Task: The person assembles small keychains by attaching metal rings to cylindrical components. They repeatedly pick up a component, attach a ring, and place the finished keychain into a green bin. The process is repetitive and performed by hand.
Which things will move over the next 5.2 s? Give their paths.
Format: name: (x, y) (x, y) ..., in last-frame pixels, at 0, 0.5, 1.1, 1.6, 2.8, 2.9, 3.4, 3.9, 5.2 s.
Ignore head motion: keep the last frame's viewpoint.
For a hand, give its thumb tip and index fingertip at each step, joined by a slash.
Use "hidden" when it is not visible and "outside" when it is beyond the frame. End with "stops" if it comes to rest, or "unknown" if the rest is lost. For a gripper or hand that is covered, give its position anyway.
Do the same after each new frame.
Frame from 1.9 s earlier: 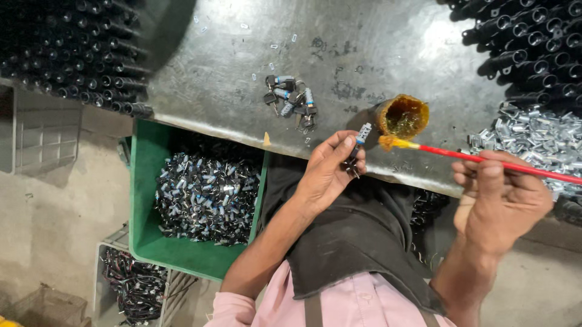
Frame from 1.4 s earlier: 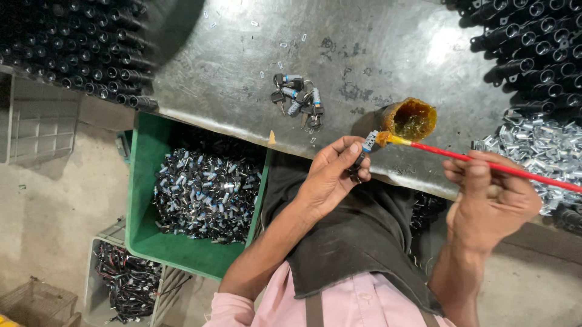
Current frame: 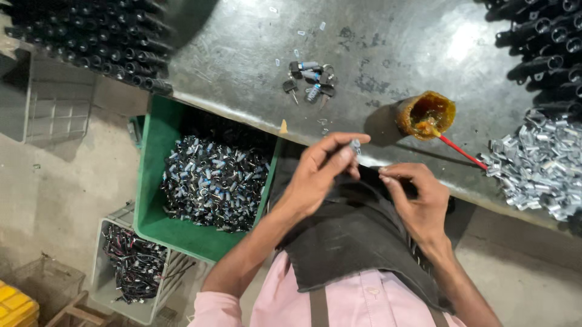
red-handled grease brush: (457, 148) (457, 148) (457, 148) (537, 157) (507, 151) (507, 151) (507, 151) (507, 151) (551, 167)
lock cylinder with keys: (354, 151) (378, 166) (372, 166) (378, 160) hidden hidden hidden hidden hidden
lock cylinder with keys: (305, 66) (305, 66) (305, 66) (305, 66) (305, 66) (312, 70) (308, 85) (348, 162) (392, 128)
left hand: (349, 152)/(360, 137) (367, 172)/(378, 165) (361, 173)/(370, 161) (365, 166)/(368, 158) (294, 104)/(296, 91) (309, 81)/(314, 66) (316, 89)/(315, 79) (346, 162)/(353, 151) (383, 128)/(388, 124)
right hand: (384, 178)/(387, 171) (382, 175)/(390, 171) (480, 177)/(441, 153) (505, 142)/(504, 137) (452, 152)/(452, 149) (434, 172)/(435, 164) (379, 164)/(384, 141) (375, 175)/(379, 166) (523, 157)/(521, 152)

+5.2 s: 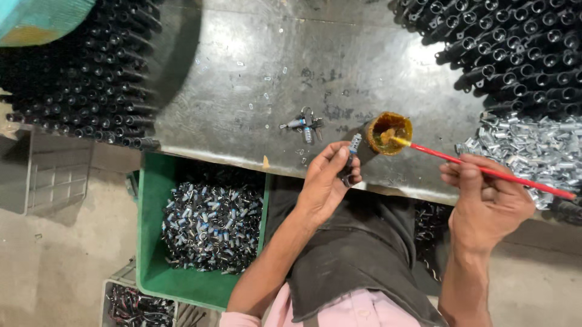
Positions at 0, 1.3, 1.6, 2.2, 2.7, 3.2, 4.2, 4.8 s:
red-handled grease brush: (480, 169) (445, 153) (445, 153) (445, 153) (445, 153) (445, 153) (425, 151) (460, 161)
lock cylinder with keys: (296, 124) (296, 131) (269, 130) (307, 152) (309, 161) (351, 195) (345, 164) (334, 167)
left hand: (341, 154)/(347, 149) (291, 136)/(293, 121) (272, 128)/(271, 122) (316, 145)/(314, 144) (310, 163)/(318, 153) (348, 195)/(354, 188) (338, 165)/(341, 162) (323, 171)/(333, 158)
right hand: (463, 162)/(462, 157) (392, 204)/(391, 194) (391, 202)/(392, 184) (374, 196)/(374, 174) (377, 197)/(375, 186) (362, 201)/(366, 194) (431, 155)/(437, 148) (448, 157)/(450, 151)

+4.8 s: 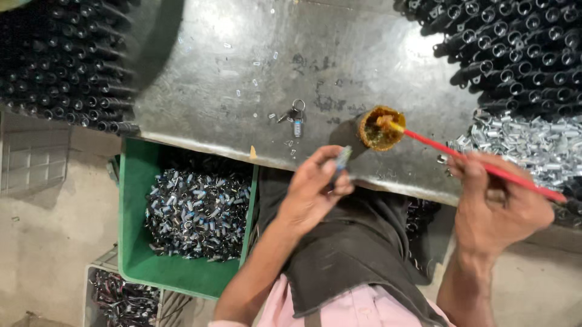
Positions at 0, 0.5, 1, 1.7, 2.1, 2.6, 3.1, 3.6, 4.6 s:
red-handled grease brush: (473, 161) (453, 156) (453, 156) (453, 156) (453, 156) (453, 156) (453, 156) (472, 155) (453, 165)
lock cylinder with keys: (296, 122) (296, 122) (264, 148) (357, 184) (362, 180) (355, 185) (353, 195) (362, 166) hidden
left hand: (330, 168)/(340, 154) (279, 157)/(266, 150) (272, 146)/(268, 143) (360, 196)/(361, 194) (351, 185)/(355, 170) (349, 187)/(359, 179) (350, 196)/(363, 187) (354, 168)/(359, 162) (220, 196)/(217, 189)
right hand: (466, 159)/(468, 152) (378, 192)/(381, 173) (378, 198)/(377, 188) (371, 204)/(374, 201) (372, 194)/(378, 195) (362, 194)/(368, 189) (387, 197)/(410, 170) (461, 151)/(465, 145) (338, 216)/(340, 184)

